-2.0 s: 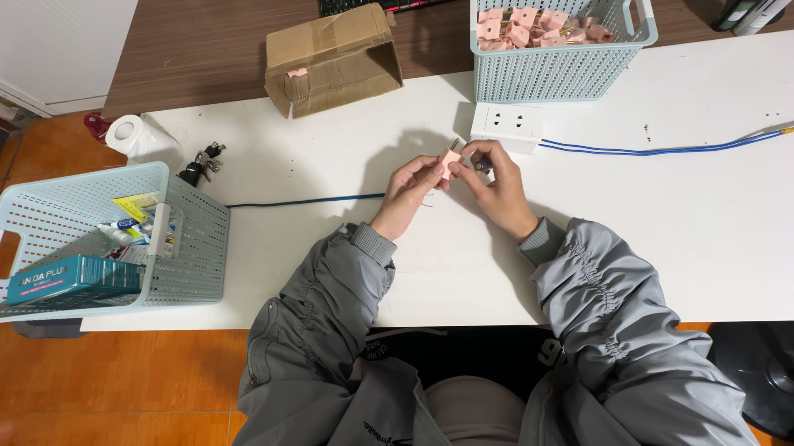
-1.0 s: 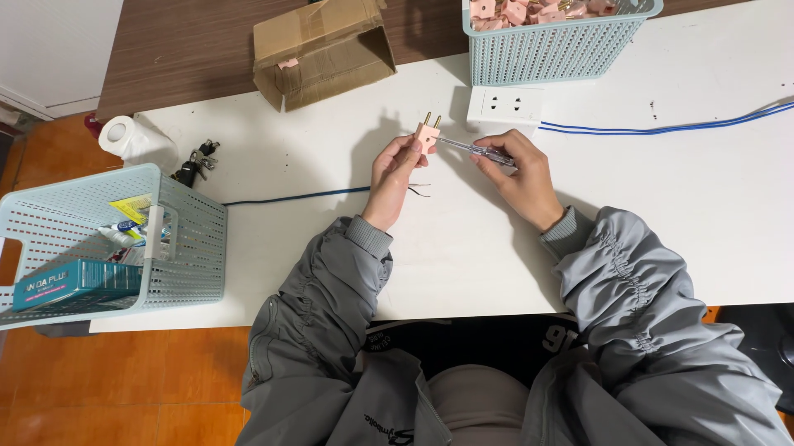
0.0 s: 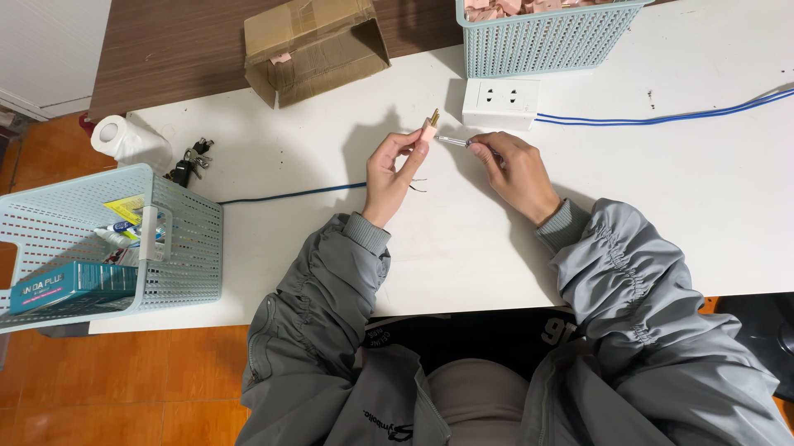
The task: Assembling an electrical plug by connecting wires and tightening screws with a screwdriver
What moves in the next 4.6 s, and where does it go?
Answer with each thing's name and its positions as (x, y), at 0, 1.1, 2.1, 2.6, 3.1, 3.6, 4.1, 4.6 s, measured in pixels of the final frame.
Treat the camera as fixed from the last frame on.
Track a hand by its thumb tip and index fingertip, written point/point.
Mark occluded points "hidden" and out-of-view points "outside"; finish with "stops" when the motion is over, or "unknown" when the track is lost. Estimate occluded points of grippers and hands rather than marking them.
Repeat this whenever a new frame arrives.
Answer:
left hand: (426, 146)/(422, 135) (432, 152)/(424, 142) (430, 151)/(422, 141) (429, 151)/(421, 142) (430, 150)/(421, 142) (427, 150)/(419, 144) (418, 148)/(414, 145) (412, 144)/(405, 137)
right hand: (471, 147)/(472, 145) (469, 150)/(473, 144) (469, 150)/(468, 143) (471, 149)/(471, 147) (469, 150)/(470, 147) (466, 154)/(473, 148) (459, 161)/(461, 163) (463, 159)/(463, 153)

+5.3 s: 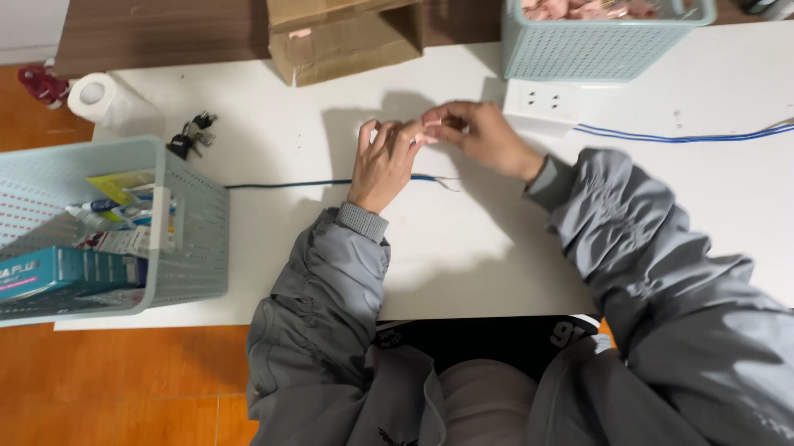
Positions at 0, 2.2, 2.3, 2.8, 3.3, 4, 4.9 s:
clear-handled screwdriver: hidden (521, 162) (521, 162) (521, 162) (522, 161) (522, 160) (592, 117)
pink two-pin plug: hidden hidden hidden outside (495, 178) (485, 150) (521, 160)
dark blue cable with stripped ends: (325, 182) (343, 181) (345, 183) (342, 181) (357, 175) stops
left hand: (421, 140)/(421, 125) (441, 179)/(429, 175) (440, 180)/(428, 177) (436, 175)/(424, 172) (502, 186)/(498, 150) (493, 161)/(495, 128) (529, 174)/(529, 144)

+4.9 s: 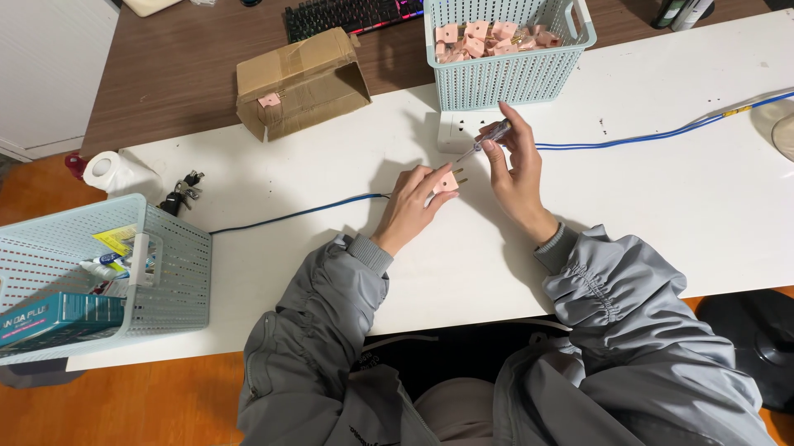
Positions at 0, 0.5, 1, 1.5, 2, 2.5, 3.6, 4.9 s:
clear-handled screwdriver: (485, 139) (472, 154) (471, 157) (461, 164) (460, 168) (467, 163) (452, 171) (437, 181)
pink two-pin plug: (445, 182) (438, 187) (436, 187) (438, 190) (436, 190) (438, 186) (437, 199) (440, 202)
left hand: (455, 193)/(449, 168) (447, 197)/(442, 174) (445, 198)/(438, 174) (449, 199)/(440, 178) (447, 195)/(439, 181) (436, 191)/(440, 175) (449, 212)/(443, 191) (450, 218)/(438, 204)
right hand: (488, 140)/(507, 104) (475, 158)/(487, 123) (474, 161)/(485, 127) (466, 168)/(473, 134) (465, 169)/(467, 138) (472, 168)/(476, 135) (453, 175)/(449, 147) (434, 184)/(424, 170)

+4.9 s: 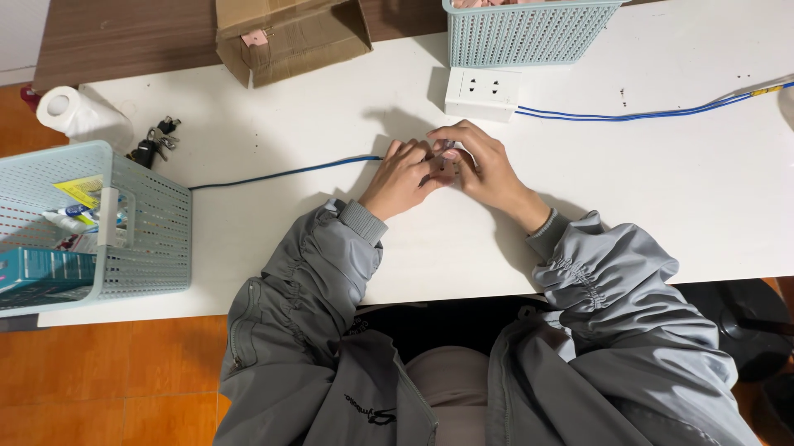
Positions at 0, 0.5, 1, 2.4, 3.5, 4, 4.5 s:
right hand: (441, 150)/(432, 133) (448, 154)/(441, 129) (446, 156)/(440, 135) (453, 151)/(447, 124) (452, 152)/(446, 123) (444, 161)/(440, 134) (450, 155)/(445, 126)

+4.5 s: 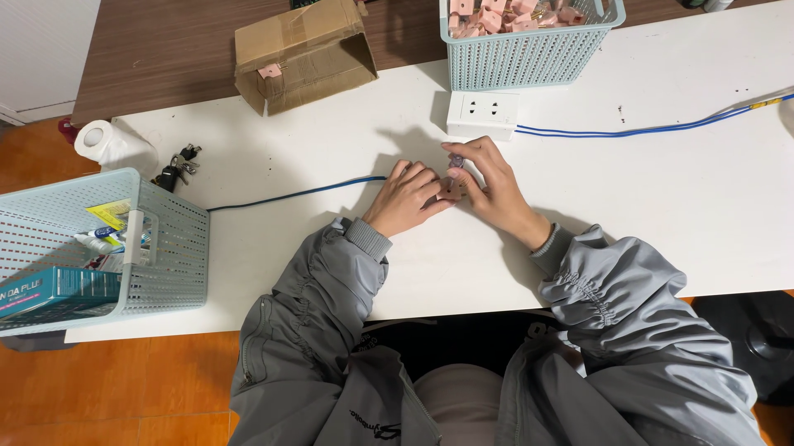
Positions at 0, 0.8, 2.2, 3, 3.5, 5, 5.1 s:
clear-handled screwdriver: (455, 164) (456, 165) (455, 166) (476, 151) (495, 162) (460, 191) (460, 192)
pink two-pin plug: (450, 190) (450, 190) (449, 190) (450, 186) (443, 182) (415, 155) (416, 155)
left hand: (452, 204)/(445, 187) (452, 204)/(443, 185) (453, 205)/(444, 186) (453, 201)/(447, 184) (439, 173)/(447, 158) (398, 148)/(408, 141) (398, 148)/(408, 141)
right hand: (451, 172)/(445, 145) (448, 172)/(445, 144) (448, 174)/(444, 147) (476, 156)/(475, 124) (477, 156)/(478, 133) (441, 192)/(436, 184) (441, 193)/(436, 186)

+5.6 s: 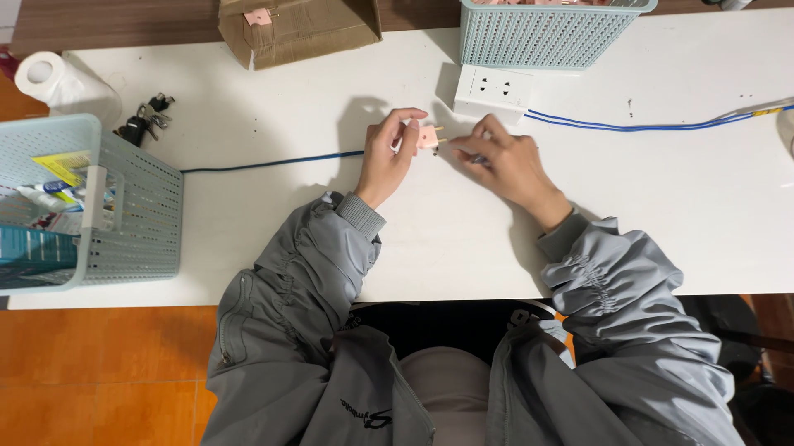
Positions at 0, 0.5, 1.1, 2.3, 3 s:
clear-handled screwdriver: (481, 160) (474, 173) (474, 178) (494, 134) (494, 128)
pink two-pin plug: (427, 136) (443, 173) (442, 182) stops
left hand: (413, 123)/(425, 118) (442, 156)/(450, 146) (444, 183)/(447, 149) (448, 189)/(446, 175) (420, 150)/(416, 122)
right hand: (455, 161)/(452, 148) (450, 187)/(453, 160) (452, 197)/(455, 176) (489, 151)/(480, 130) (482, 146)/(489, 126)

